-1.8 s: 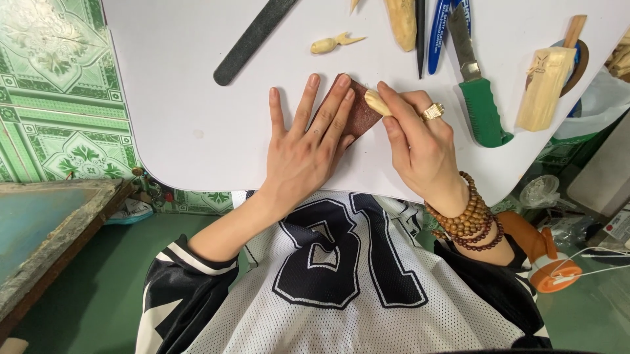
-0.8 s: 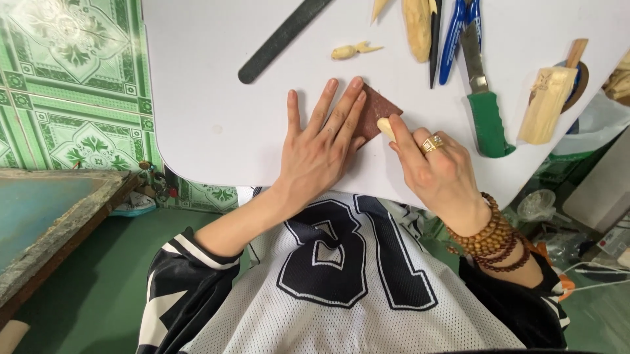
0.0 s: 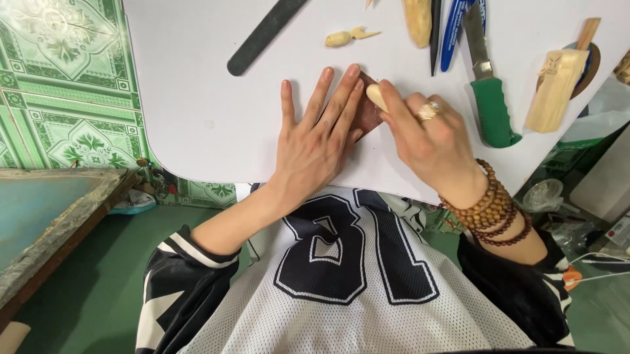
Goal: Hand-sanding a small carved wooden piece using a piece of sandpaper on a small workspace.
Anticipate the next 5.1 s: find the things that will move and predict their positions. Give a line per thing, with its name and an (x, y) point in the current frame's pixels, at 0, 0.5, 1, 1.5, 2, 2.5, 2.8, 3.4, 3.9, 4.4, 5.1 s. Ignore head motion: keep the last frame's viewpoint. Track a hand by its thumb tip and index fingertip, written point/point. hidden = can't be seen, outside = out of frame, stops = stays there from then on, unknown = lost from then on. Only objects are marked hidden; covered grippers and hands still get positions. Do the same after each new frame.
grooved teardrop-shaped wooden carving: (376, 96) (377, 98) (379, 105) (386, 110) (390, 122) (395, 130) (389, 117) (445, 147) (439, 132) (408, 117) (386, 118)
right hand: (389, 111)/(386, 85) (387, 111)/(380, 88) (390, 120)/(383, 98) (395, 122)/(384, 98) (400, 130)/(392, 109) (403, 135)/(389, 110) (396, 127)/(385, 101) (471, 154)/(421, 129) (470, 126)/(406, 121) (410, 128)/(401, 101) (388, 128)/(396, 101)

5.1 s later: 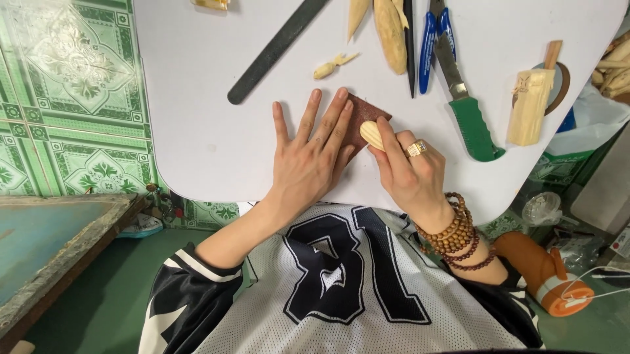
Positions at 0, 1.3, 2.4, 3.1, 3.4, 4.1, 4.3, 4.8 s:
grooved teardrop-shaped wooden carving: (372, 135) (373, 133) (366, 147) (423, 142) (405, 147) (404, 166) (382, 167) (393, 155)
left hand: (353, 144)/(352, 101) (350, 144)/(352, 99) (348, 147)/(353, 99) (359, 151)/(357, 102) (367, 158)/(363, 105) (392, 184)/(387, 158) (366, 169)/(366, 156) (388, 180)/(391, 145)
right hand: (374, 144)/(380, 119) (374, 145)/(379, 122) (379, 150)/(380, 129) (444, 138)/(401, 147) (428, 139)/(390, 163) (429, 186)/(393, 153) (373, 185)/(372, 154) (415, 143)/(393, 169)

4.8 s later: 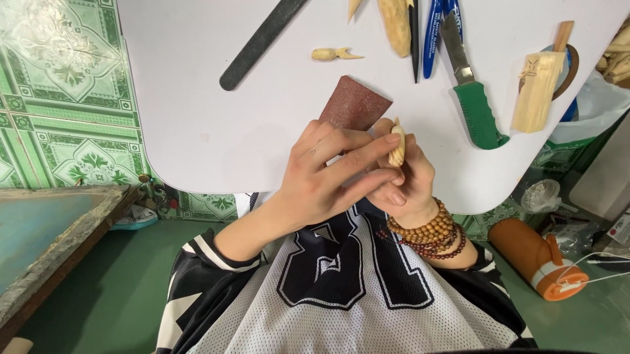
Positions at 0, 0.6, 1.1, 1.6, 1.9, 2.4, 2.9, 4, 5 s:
grooved teardrop-shaped wooden carving: (397, 146) (426, 146) (364, 110) (369, 113) (371, 111) (376, 100) (430, 121) (370, 128) (367, 108)
left hand: (392, 171)/(396, 135) (365, 148)/(360, 110) (354, 135)/(340, 93) (354, 136)/(342, 94) (353, 135)/(341, 93) (354, 136)/(343, 94) (358, 138)/(351, 95) stops
right hand: (419, 132)/(395, 160) (416, 145)/(409, 132) (343, 100)/(347, 89) (349, 105)/(352, 96) (351, 104)/(354, 94) (355, 98)/(357, 91) (418, 122)/(409, 110) (365, 113)/(354, 98) (374, 124)/(372, 107)

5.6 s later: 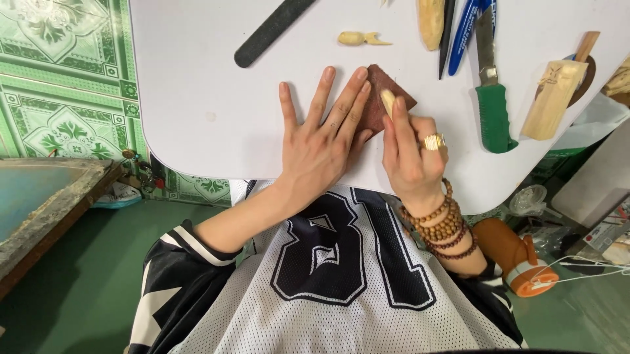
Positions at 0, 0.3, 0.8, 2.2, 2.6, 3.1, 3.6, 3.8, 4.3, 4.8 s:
grooved teardrop-shaped wooden carving: (388, 101) (384, 93) (394, 116) (388, 83) (437, 118) (456, 131) (418, 108) (414, 101) (418, 103) (411, 99)
reddish-brown sandpaper piece: (376, 102) (373, 104) (377, 102) (374, 105) (381, 102) (383, 99) (380, 101) (382, 102) (384, 108) (386, 118)
left hand: (375, 127)/(369, 82) (373, 127)/(369, 82) (374, 126)/(367, 81) (373, 126)/(368, 82) (374, 126)/(370, 81) (371, 123)/(374, 88) (370, 123)/(377, 90) (378, 126)/(381, 90) (378, 129)/(388, 93) (377, 145)/(387, 107)
right hand: (388, 117)/(401, 101) (387, 109)/(398, 94) (393, 121)/(405, 108) (392, 94)/(401, 82) (431, 123)/(440, 101) (453, 138)/(443, 114) (400, 111)/(408, 96) (398, 104)/(408, 93) (403, 104)/(410, 95) (400, 107)/(412, 108)

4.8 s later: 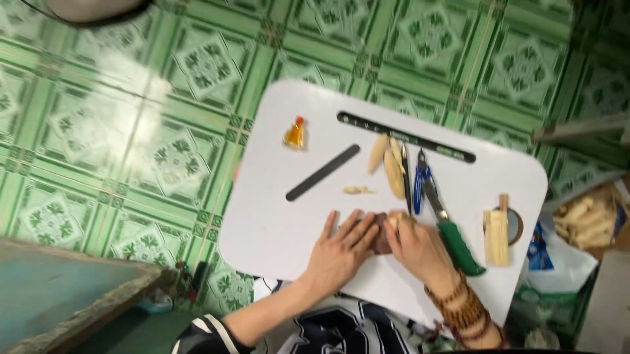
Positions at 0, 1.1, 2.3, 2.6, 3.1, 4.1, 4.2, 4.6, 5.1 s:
grooved teardrop-shaped wooden carving: (394, 223) (397, 238) (404, 236) (395, 212) (403, 227) (414, 235) (414, 236) (417, 233) (400, 220)
reddish-brown sandpaper piece: (379, 234) (381, 238) (380, 229) (379, 231) (382, 230) (384, 213) (384, 213) (387, 218) (382, 215)
left hand: (374, 252)/(379, 227) (373, 252)/(382, 226) (373, 246)/(380, 222) (375, 245)/(380, 222) (376, 246)/(383, 222) (400, 255)/(400, 224) (401, 250)/(402, 224) (381, 232)/(386, 210) (382, 236)/(386, 211)
right hand: (387, 227)/(395, 229) (389, 240)/(393, 239) (391, 234)/(400, 236) (384, 212)/(392, 211) (391, 226)/(395, 225) (423, 234)/(408, 225) (421, 237)/(408, 225) (410, 235)/(414, 220) (394, 218)/(394, 205)

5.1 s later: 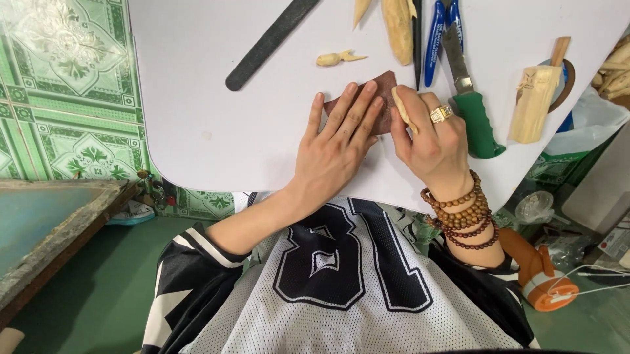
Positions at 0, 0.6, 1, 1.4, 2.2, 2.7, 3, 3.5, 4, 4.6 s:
grooved teardrop-shaped wooden carving: (403, 110) (403, 117) (431, 127) (444, 138) (410, 146) (402, 137) (411, 149) (410, 122) (390, 117) (381, 124)
left hand: (377, 133)/(382, 97) (373, 131)/(382, 97) (377, 133)/(388, 100) (390, 156)/(404, 130) (404, 158)/(411, 124) (396, 156)/(400, 126) (403, 162)/(405, 141) (375, 130)/(376, 92) (368, 127)/(374, 88) (366, 129)/(373, 86)
right hand: (394, 107)/(395, 86) (394, 116)/(395, 97) (428, 134)/(426, 113) (452, 141)/(431, 124) (407, 163)/(419, 127) (418, 152)/(423, 130) (408, 158)/(415, 134) (417, 127)/(413, 114) (392, 125)/(396, 102) (389, 130)/(384, 108)

